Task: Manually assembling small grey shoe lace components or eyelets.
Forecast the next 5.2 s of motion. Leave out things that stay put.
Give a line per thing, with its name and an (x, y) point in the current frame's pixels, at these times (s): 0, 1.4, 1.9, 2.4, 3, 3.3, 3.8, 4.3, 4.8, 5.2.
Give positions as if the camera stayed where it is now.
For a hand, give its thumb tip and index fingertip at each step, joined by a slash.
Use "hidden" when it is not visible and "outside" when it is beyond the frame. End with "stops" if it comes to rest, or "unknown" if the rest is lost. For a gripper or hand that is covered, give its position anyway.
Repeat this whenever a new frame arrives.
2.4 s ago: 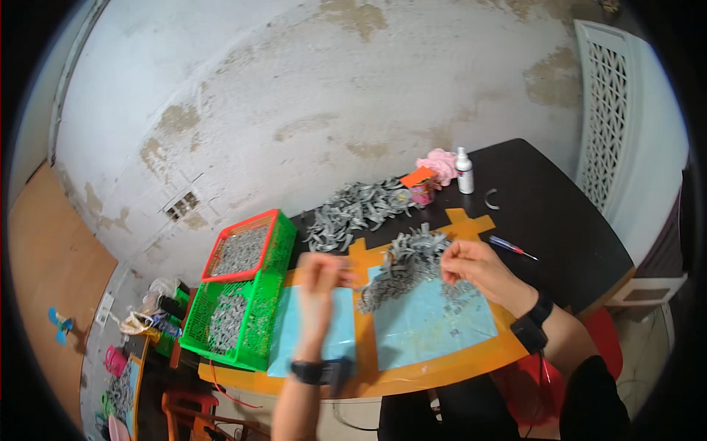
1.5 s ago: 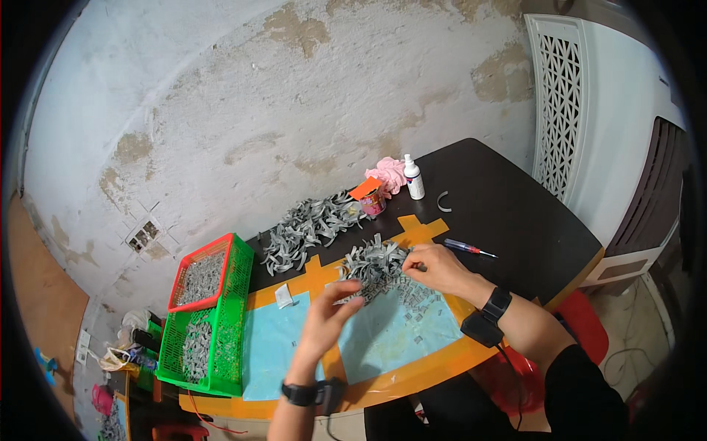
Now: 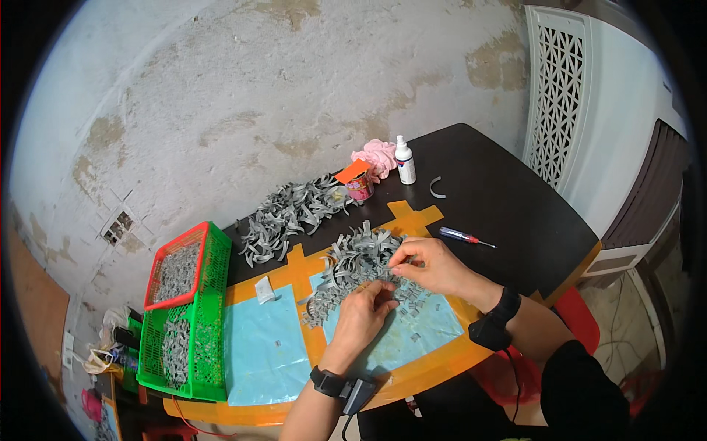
small grey fabric strip: (391, 271) (379, 277) (381, 278) (387, 285) (387, 292) (390, 288) (384, 288) stops
left hand: (396, 303)/(393, 290) (375, 286)/(369, 273) (373, 283)/(375, 275) (380, 287)/(383, 278) (383, 293)/(387, 284) (384, 290)/(387, 282) (380, 290)/(383, 283) stops
right hand: (398, 270)/(396, 266) (393, 279)/(388, 276) (393, 278)/(388, 277) (397, 285)/(395, 286) (398, 291)/(398, 286) (395, 287)/(396, 282) (393, 286)/(392, 279) (401, 300)/(384, 291) (395, 282)/(392, 283) (391, 284)/(392, 284)

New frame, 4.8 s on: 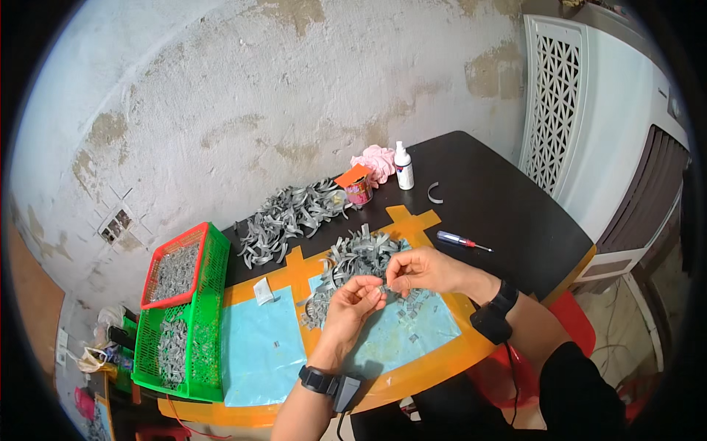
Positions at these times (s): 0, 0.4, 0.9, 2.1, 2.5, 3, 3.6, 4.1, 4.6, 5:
small grey fabric strip: (383, 288) (380, 287) (382, 289) (371, 281) (375, 281) (383, 277) (378, 282) (383, 282) (379, 284) (384, 292)

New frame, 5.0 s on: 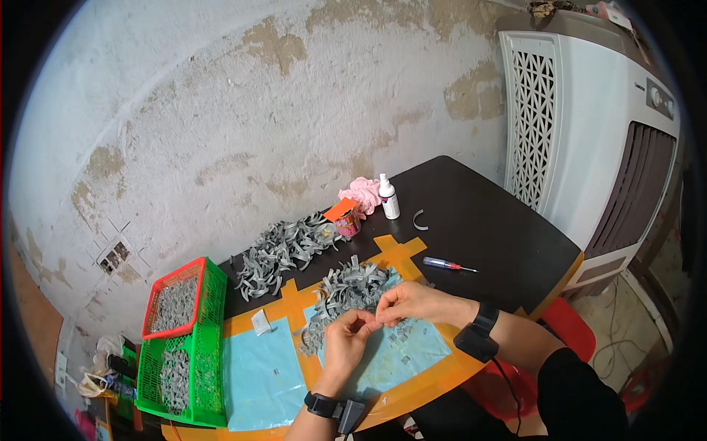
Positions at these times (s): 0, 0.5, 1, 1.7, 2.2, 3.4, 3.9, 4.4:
left hand: (377, 323)/(372, 321) (373, 314)/(371, 303) (366, 313)/(366, 303) (369, 318)/(365, 305) (373, 321)/(367, 307) (383, 332)/(377, 315) (376, 319)/(365, 312) (380, 323)/(373, 317)
right hand: (382, 317)/(383, 321) (380, 311)/(378, 306) (378, 314)/(373, 301) (383, 315)/(374, 315) (379, 311)/(376, 299) (379, 320)/(377, 305) (381, 314)/(385, 297) (385, 315)/(386, 297)

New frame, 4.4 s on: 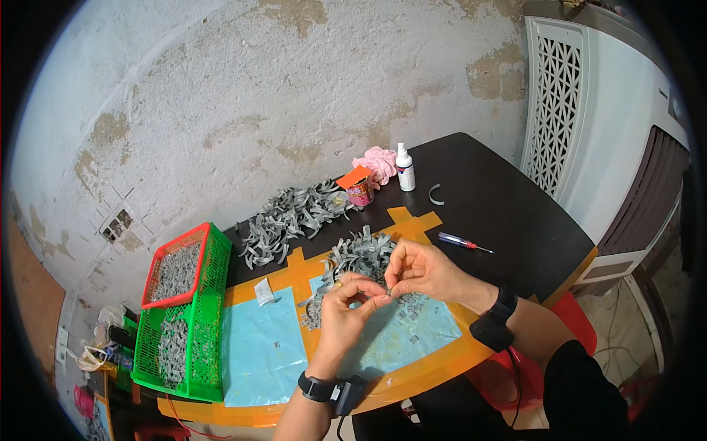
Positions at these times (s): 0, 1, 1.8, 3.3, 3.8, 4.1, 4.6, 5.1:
left hand: (390, 298)/(383, 292) (385, 292)/(379, 292) (386, 296)/(382, 293) (375, 290)/(374, 291) (374, 291)/(373, 290) (375, 291)/(374, 284) (260, 267)/(262, 267) (166, 329)/(161, 324)
right hand: (396, 291)/(399, 271) (392, 286)/(388, 286) (393, 289)/(389, 288) (391, 291)/(389, 289) (391, 290)/(389, 289) (390, 284)/(388, 285) (418, 246)/(420, 242) (425, 270)/(424, 268)

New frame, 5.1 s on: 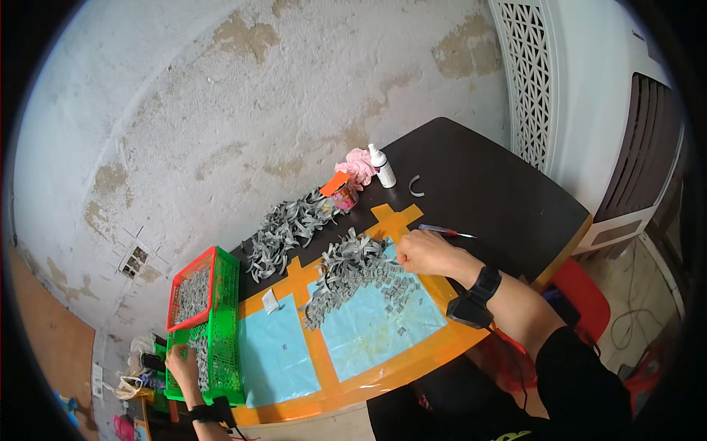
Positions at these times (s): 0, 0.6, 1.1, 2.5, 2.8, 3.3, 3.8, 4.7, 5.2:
small grey fabric strip: hidden (370, 284) (374, 289) (356, 279) (359, 279) (365, 279) (368, 278) (373, 289) (369, 288)
left hand: (190, 348)/(185, 343) (364, 284)/(363, 276) (376, 292)/(370, 286) (360, 286)/(365, 281) (352, 282)/(357, 279) (358, 284)/(360, 275) (361, 285)/(362, 275) (365, 291)/(368, 283) (364, 290)/(367, 283)
right hand: (411, 264)/(409, 262) (384, 280)/(382, 279) (382, 286)/(381, 283) (368, 281)/(367, 276) (370, 280)/(369, 277) (374, 279)/(369, 279) (377, 277)/(374, 277) (380, 285)/(378, 285) (376, 287)/(374, 279)

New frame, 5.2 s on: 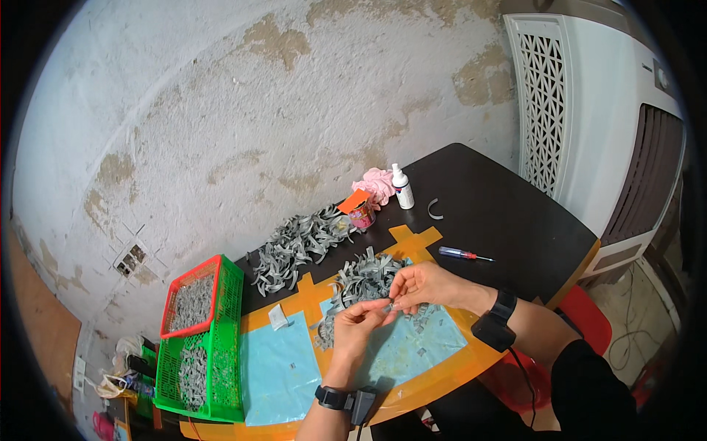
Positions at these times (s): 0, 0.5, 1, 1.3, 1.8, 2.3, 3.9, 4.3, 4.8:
left hand: (384, 309)/(387, 302) (379, 307)/(380, 298) (388, 311)/(389, 304) (389, 312)/(390, 304) (392, 313)/(393, 305) (392, 311)/(393, 306) (381, 313)/(376, 318) (388, 312)/(376, 287) (389, 313)/(385, 301)
right hand: (399, 306)/(396, 298) (403, 295)/(390, 293) (409, 309)/(403, 311) (405, 306)/(404, 306) (406, 306)/(406, 309) (400, 306)/(398, 305) (398, 301)/(394, 288) (401, 297)/(397, 285) (397, 302)/(392, 290)

